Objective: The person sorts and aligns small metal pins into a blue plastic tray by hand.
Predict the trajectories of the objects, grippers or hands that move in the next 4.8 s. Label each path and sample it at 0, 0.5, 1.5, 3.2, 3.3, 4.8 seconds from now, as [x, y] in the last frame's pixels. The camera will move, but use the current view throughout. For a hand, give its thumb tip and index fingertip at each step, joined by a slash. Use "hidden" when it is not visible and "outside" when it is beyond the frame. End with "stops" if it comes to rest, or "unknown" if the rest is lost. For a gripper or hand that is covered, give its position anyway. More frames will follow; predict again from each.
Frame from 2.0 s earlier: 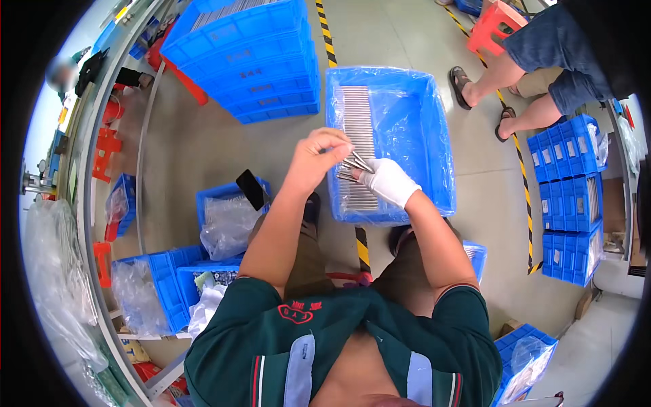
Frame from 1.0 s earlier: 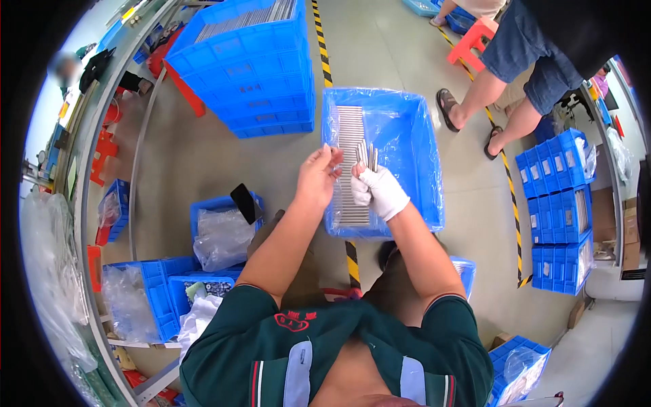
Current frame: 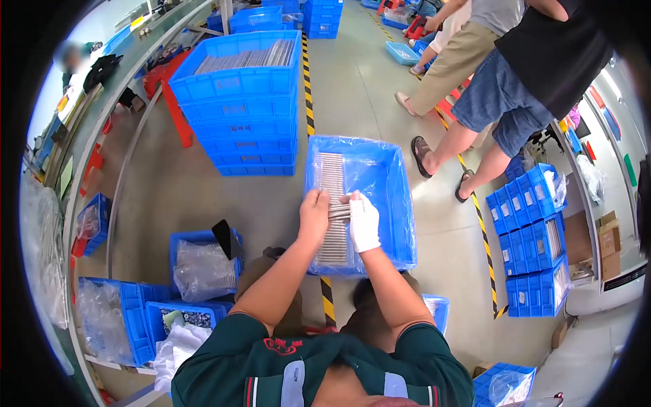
bunch of metal pins: [340, 211] [332, 222] [354, 204] [344, 213] [344, 213] [336, 221]
right hand: [357, 192]/[344, 202] [327, 229]/[322, 233] [349, 210]/[354, 211] [341, 214]/[341, 221] [341, 215]/[341, 222] [338, 217]/[333, 230]

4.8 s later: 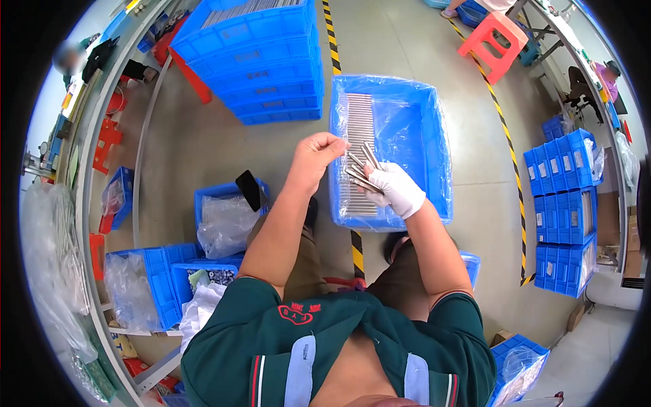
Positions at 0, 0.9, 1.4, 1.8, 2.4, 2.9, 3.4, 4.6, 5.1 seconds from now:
bunch of metal pins: [363, 169] [355, 181] [365, 166] [385, 156] [353, 154] [356, 150] [356, 146] hidden hidden
left hand: [347, 145]/[348, 148] [346, 150]/[348, 153] [337, 134]/[343, 138] [319, 125]/[328, 131] [317, 130]/[326, 137] [315, 130]/[324, 137] [313, 130]/[321, 137] [322, 128]/[331, 135] [348, 151]/[351, 160]
right hand: [365, 164]/[360, 179] [353, 175]/[352, 190] [368, 167]/[365, 176] [386, 165]/[387, 164] [358, 164]/[361, 156] [362, 151]/[359, 148] [363, 147]/[359, 146] [412, 127]/[391, 132] [481, 251]/[480, 250]

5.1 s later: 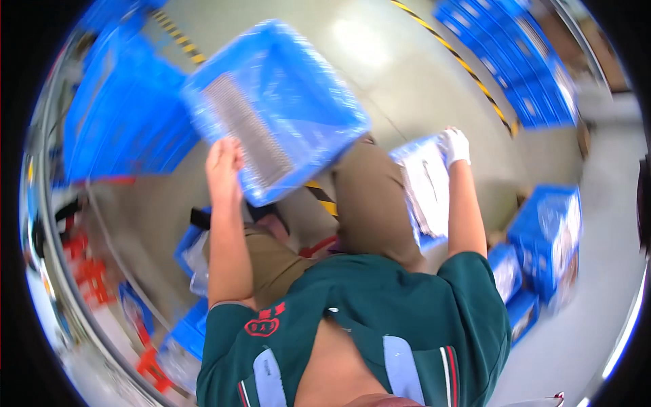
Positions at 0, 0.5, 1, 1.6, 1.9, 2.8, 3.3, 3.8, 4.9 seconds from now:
bunch of metal pins: hidden hidden hidden [436, 214] [436, 218] [295, 71] [224, 126] [222, 126] [225, 137]
left hand: [217, 147]/[226, 151] [250, 162]/[246, 165] [241, 168]/[241, 173] [236, 170]/[238, 177] [239, 169]/[240, 176] [204, 129]/[217, 134] [191, 142]/[204, 144] [203, 143]/[210, 147] [207, 146]/[213, 148]
right hand: [430, 126]/[429, 125] [441, 213]/[441, 216] [436, 210]/[439, 215] [444, 215]/[442, 220] [438, 216]/[437, 222] [293, 83]/[294, 93] [228, 131]/[232, 134] [226, 133]/[229, 133] [230, 142]/[234, 137]

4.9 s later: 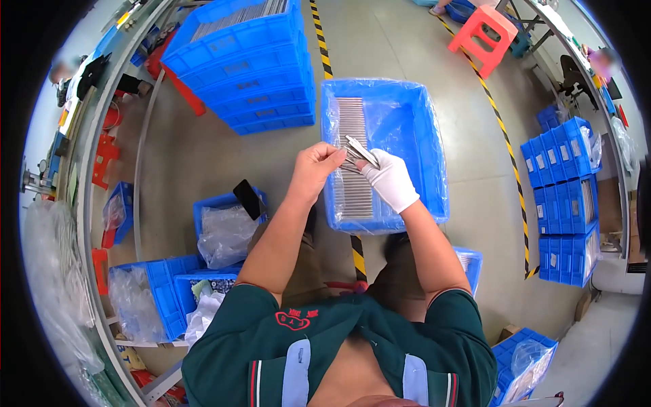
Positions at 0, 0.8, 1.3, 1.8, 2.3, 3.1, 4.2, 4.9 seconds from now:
bunch of metal pins: [359, 156] [356, 166] [358, 168] [350, 174] [352, 173] [349, 172] [350, 176] [367, 154]
left hand: [342, 151]/[344, 156] [339, 149]/[342, 151] [335, 149]/[337, 151] [338, 159]/[341, 158] [342, 160]/[343, 159] [340, 155]/[341, 157] [342, 155]/[343, 155] [322, 133]/[328, 137]
right hand: [360, 162]/[362, 161] [356, 165]/[357, 173] [358, 167]/[357, 175] [355, 176]/[354, 189] [351, 177]/[352, 185] [349, 175]/[349, 181] [352, 179]/[356, 182] [371, 156]/[361, 173]

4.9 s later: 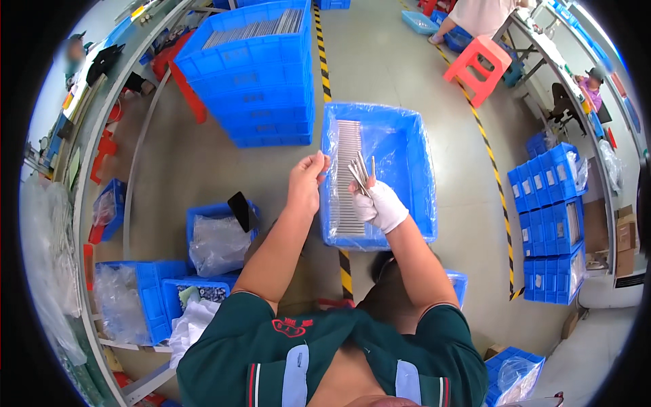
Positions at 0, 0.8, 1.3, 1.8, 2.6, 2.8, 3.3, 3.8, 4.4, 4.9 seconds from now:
bunch of metal pins: [362, 175] [362, 191] [351, 184] [342, 193] [378, 175] [377, 177] [374, 177] [371, 178] [366, 184] [362, 186]
left hand: [321, 153]/[326, 157] [358, 175]/[368, 175] [338, 157]/[339, 166] [333, 156]/[332, 165] [345, 166]/[351, 174] [346, 168]/[350, 175] [347, 173]/[350, 177] [341, 168]/[342, 173] [350, 177]/[351, 182] [350, 175]/[350, 180]
right hand: [366, 177]/[355, 193] [367, 157]/[364, 169] [356, 176]/[350, 184] [344, 199]/[336, 205] [372, 179]/[369, 183] [371, 180]/[371, 178] [369, 183]/[370, 181] [365, 184]/[367, 181] [364, 188]/[368, 187] [361, 191]/[361, 186]

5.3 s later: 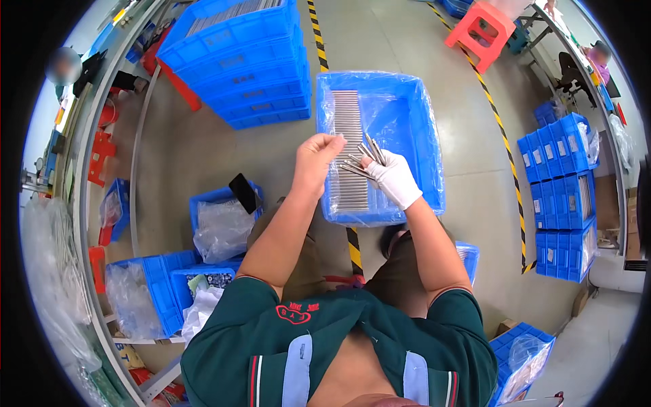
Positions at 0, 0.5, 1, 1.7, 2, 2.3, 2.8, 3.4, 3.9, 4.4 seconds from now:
bunch of metal pins: [364, 160] [360, 163] [354, 166] [353, 171] [350, 174] [350, 175] [351, 176] [351, 179] [351, 179] [388, 144]
left hand: [341, 140]/[344, 144] [348, 151]/[349, 151] [344, 146]/[346, 147] [338, 142]/[340, 145] [341, 149]/[344, 150] [339, 149]/[341, 149] [343, 154]/[345, 156] [348, 160]/[347, 159] [342, 153]/[341, 154] [314, 123]/[320, 131]
right hand: [362, 160]/[359, 161] [356, 163]/[353, 165] [353, 165]/[352, 169] [352, 167]/[349, 178] [354, 166]/[349, 187] [353, 168]/[350, 190] [353, 170]/[350, 190] [349, 177]/[346, 186] [349, 177]/[348, 183] [383, 156]/[382, 155]

